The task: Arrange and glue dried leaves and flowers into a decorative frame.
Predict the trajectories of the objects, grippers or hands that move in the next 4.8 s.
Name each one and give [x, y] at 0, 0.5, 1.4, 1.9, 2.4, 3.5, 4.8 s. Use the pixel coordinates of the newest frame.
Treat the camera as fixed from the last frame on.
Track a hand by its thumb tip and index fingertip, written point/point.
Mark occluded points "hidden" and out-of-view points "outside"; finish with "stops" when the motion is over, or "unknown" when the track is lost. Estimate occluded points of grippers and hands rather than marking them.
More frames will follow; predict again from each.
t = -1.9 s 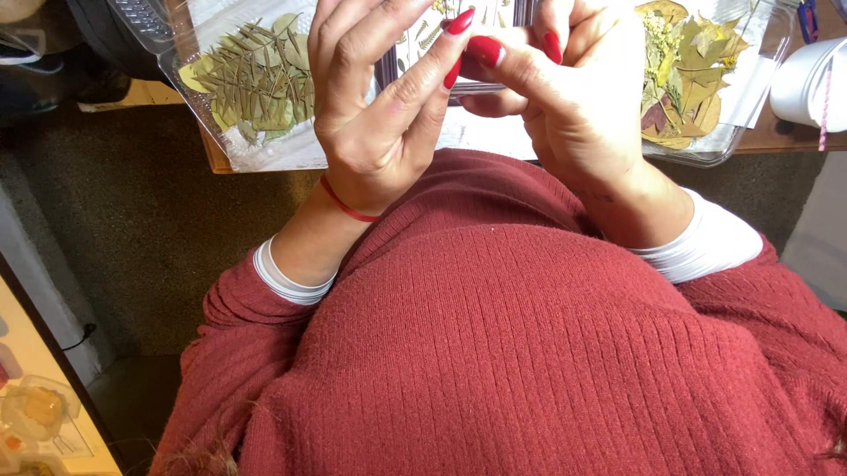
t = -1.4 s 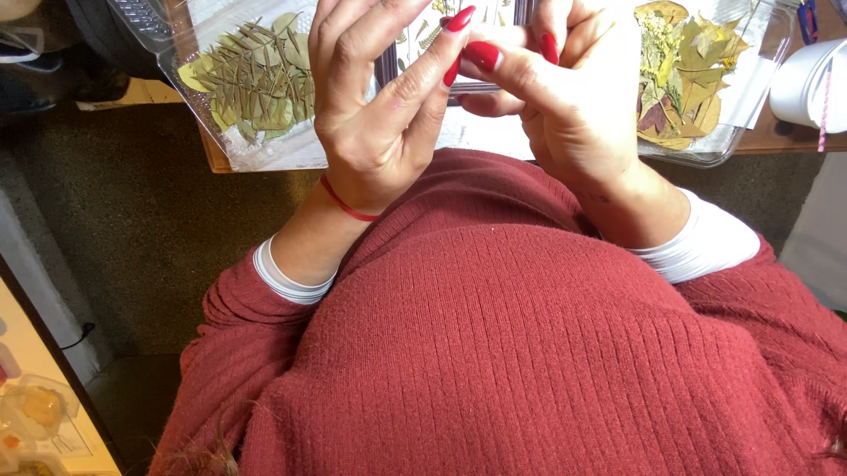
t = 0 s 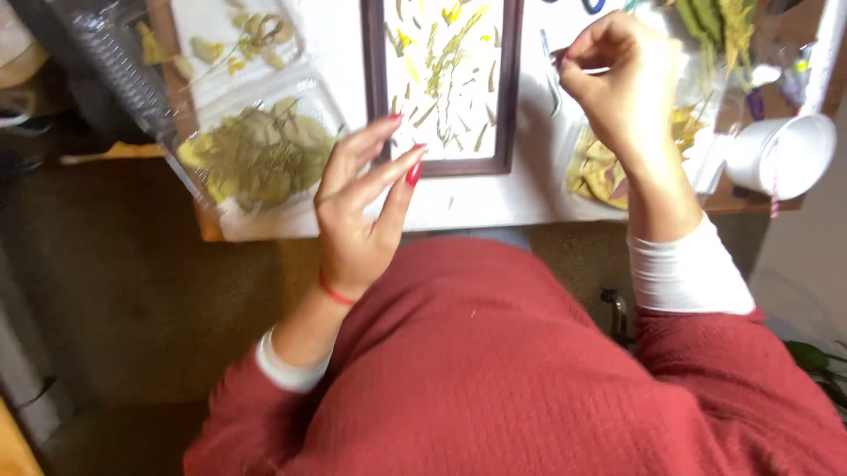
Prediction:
metal tweezers: [551, 73] [551, 73] [547, 71] [516, 96] [513, 131] [509, 109] [493, 117]
left hand: [411, 177]/[422, 152] [404, 174]/[400, 134] [377, 138]/[402, 117] [393, 133]/[417, 123] [402, 132]/[424, 122] [398, 136]/[419, 115] [386, 135]/[406, 101]
right hand: [565, 68]/[573, 63] [565, 27]/[570, 16] [546, 65]/[561, 35] [489, 91]/[497, 70] [472, 117]/[494, 102] [475, 101]/[492, 93] [461, 108]/[472, 100]

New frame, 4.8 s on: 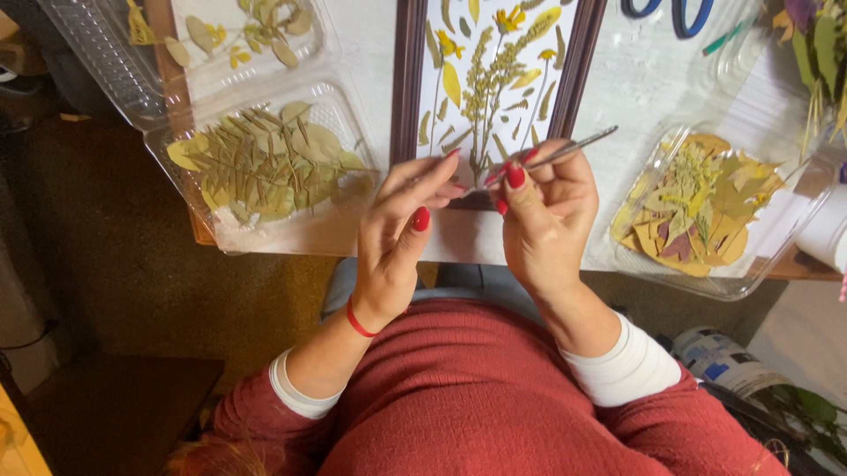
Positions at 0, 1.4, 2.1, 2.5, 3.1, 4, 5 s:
metal tweezers: [545, 159] [602, 95] [596, 97] [593, 97] [590, 100] [592, 85] outside
small dried fern leaflet: hidden hidden hidden hidden hidden [445, 26] [395, 95]
left hand: [424, 216]/[453, 160] outside [423, 5]/outside outside outside outside [382, 90]/[367, 78]
right hand: [516, 171]/[531, 162] [582, 107]/[587, 94] [586, 109]/[590, 95] [582, 108]/[585, 98] [578, 112]/[581, 100] [572, 98]/[573, 98] outside

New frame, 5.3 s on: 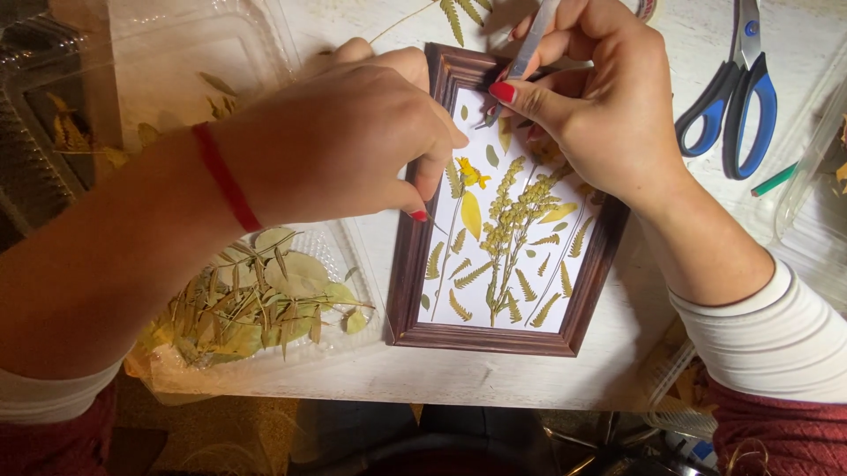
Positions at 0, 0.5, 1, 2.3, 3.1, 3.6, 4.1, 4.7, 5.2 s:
metal tweezers: [527, 52] [525, 52] [521, 55] [521, 74] [716, 150] [607, 141] [588, 140] [594, 80] [583, 86]
small dried fern leaflet: [437, 226] [437, 227] [440, 222] [435, 222] [470, 220] [509, 220] [502, 222] [503, 130] [495, 131]
left hand: [415, 206]/[405, 206] [414, 211]/[404, 201] [424, 216]/[409, 202] [411, 197]/[403, 203] [446, 185]/[447, 178] [489, 188]/[499, 165] [490, 198]/[499, 148] [455, 119]/[455, 108] [462, 175]/[463, 142]
right hand: [509, 83]/[533, 44] [509, 87]/[536, 51] [503, 90]/[527, 53] [498, 101]/[533, 88] [659, 181]/[696, 151] [557, 183]/[580, 149] [534, 183]/[551, 142] [549, 100]/[581, 85] [543, 103]/[572, 91]

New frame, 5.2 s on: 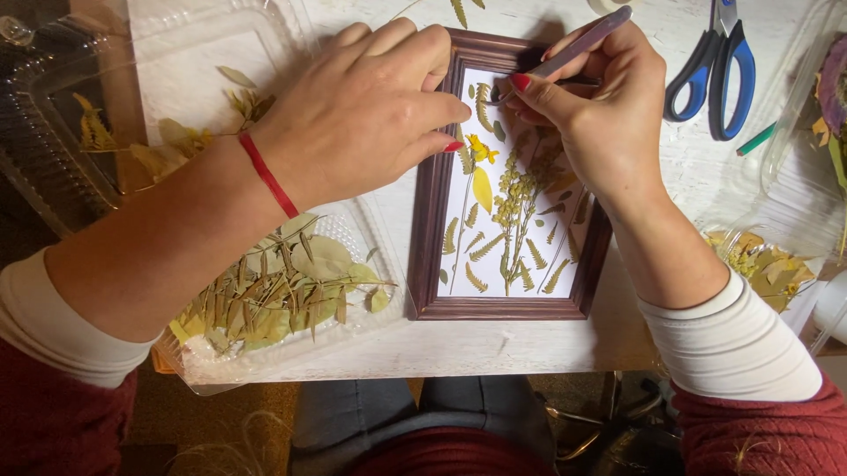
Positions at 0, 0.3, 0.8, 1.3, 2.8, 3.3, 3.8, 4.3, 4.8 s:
metal tweezers: [566, 54] [567, 56] [566, 58] [635, 63] [454, 145] [479, 164] [465, 155] [471, 168] [524, 254]
small dried fern leaflet: [482, 106] [482, 105] [481, 106] [453, 111] stops
left hand: [453, 152]/[451, 118] [458, 166]/[467, 113] [463, 178]/[468, 112] [453, 211]/[466, 124] [389, 327]/[378, 238] [388, 328]/[378, 245] [390, 330]/[379, 247] [388, 330]/[380, 246] [386, 321]/[386, 252]
right hand: [528, 74]/[555, 60] [525, 76]/[554, 60] [526, 81]/[555, 65] [607, 95]/[593, 113] [460, 155]/[476, 117] [472, 182]/[489, 133] [464, 173]/[471, 114] [473, 180]/[475, 118] [594, 177]/[591, 196]

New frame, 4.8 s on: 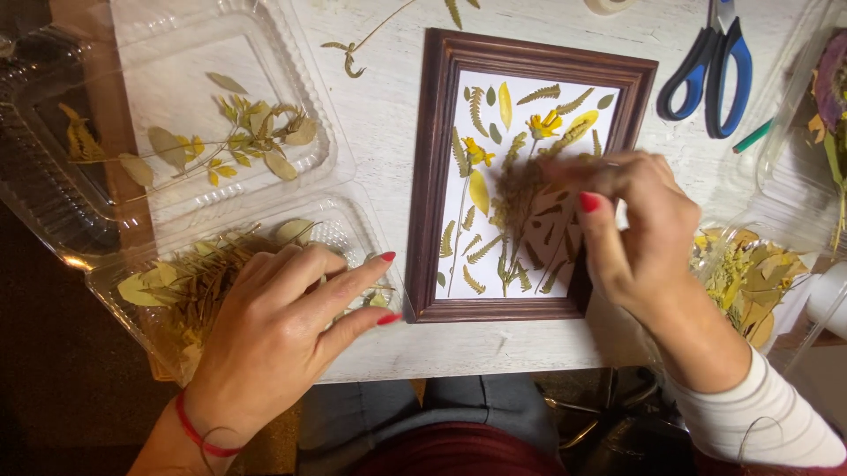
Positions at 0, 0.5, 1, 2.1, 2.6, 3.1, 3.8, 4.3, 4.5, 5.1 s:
metal tweezers: [533, 262] [594, 340] [687, 341] hidden outside outside hidden hidden hidden hidden
roll of white tape: [609, 4] [609, 4] outside [467, 419] [470, 413] [482, 438] [479, 428] [479, 433] stops
left hand: [388, 327]/[388, 260] [485, 106]/[488, 66] outside outside/[484, 426] [471, 475]/[495, 448] outside/[499, 464] outside/[503, 455] [480, 475]/[510, 459] outside/[508, 459] outside/[508, 456]
right hand: [590, 184]/[587, 202] [567, 342]/[565, 360] [624, 343]/[606, 350] [496, 443]/[501, 401] [488, 433]/[495, 404] [511, 447]/[511, 422] [506, 460]/[528, 465] [501, 469]/outside stops

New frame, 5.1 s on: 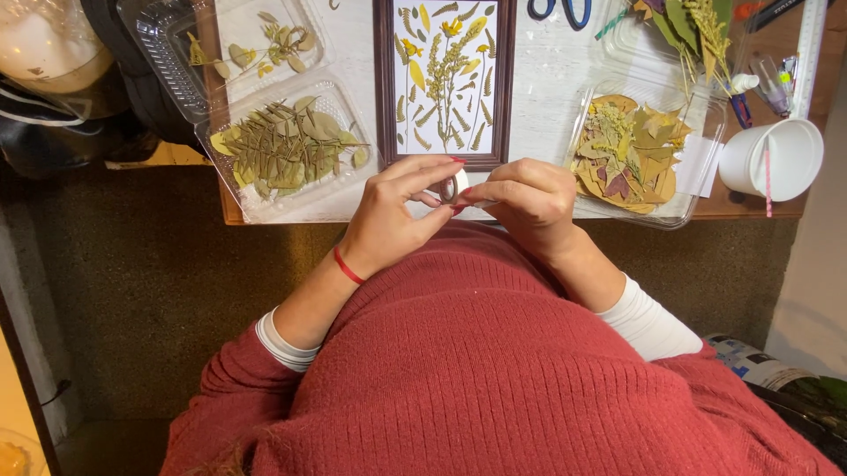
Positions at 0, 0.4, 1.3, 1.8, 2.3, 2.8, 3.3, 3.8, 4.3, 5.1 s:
roll of white tape: [454, 186] [450, 189] [442, 202] [435, 205] [432, 217] [423, 183] [423, 183] [422, 190] [423, 176] [428, 158]
left hand: [451, 205]/[464, 163] [454, 204]/[465, 172] [442, 215]/[453, 189] [435, 222]/[441, 190] [432, 230]/[436, 206] [422, 192]/[421, 167] [423, 199]/[418, 169] [417, 195]/[416, 173] [429, 194]/[412, 149] [422, 169]/[425, 142]
right hand: [465, 195]/[474, 189] [463, 196]/[474, 184] [545, 84]/[555, 33] [542, 79]/[543, 40] [488, 114]/[489, 89] [427, 212]/[419, 154] [428, 211]/[424, 153] [426, 209]/[424, 156] [453, 195]/[435, 151] [455, 168]/[444, 157]

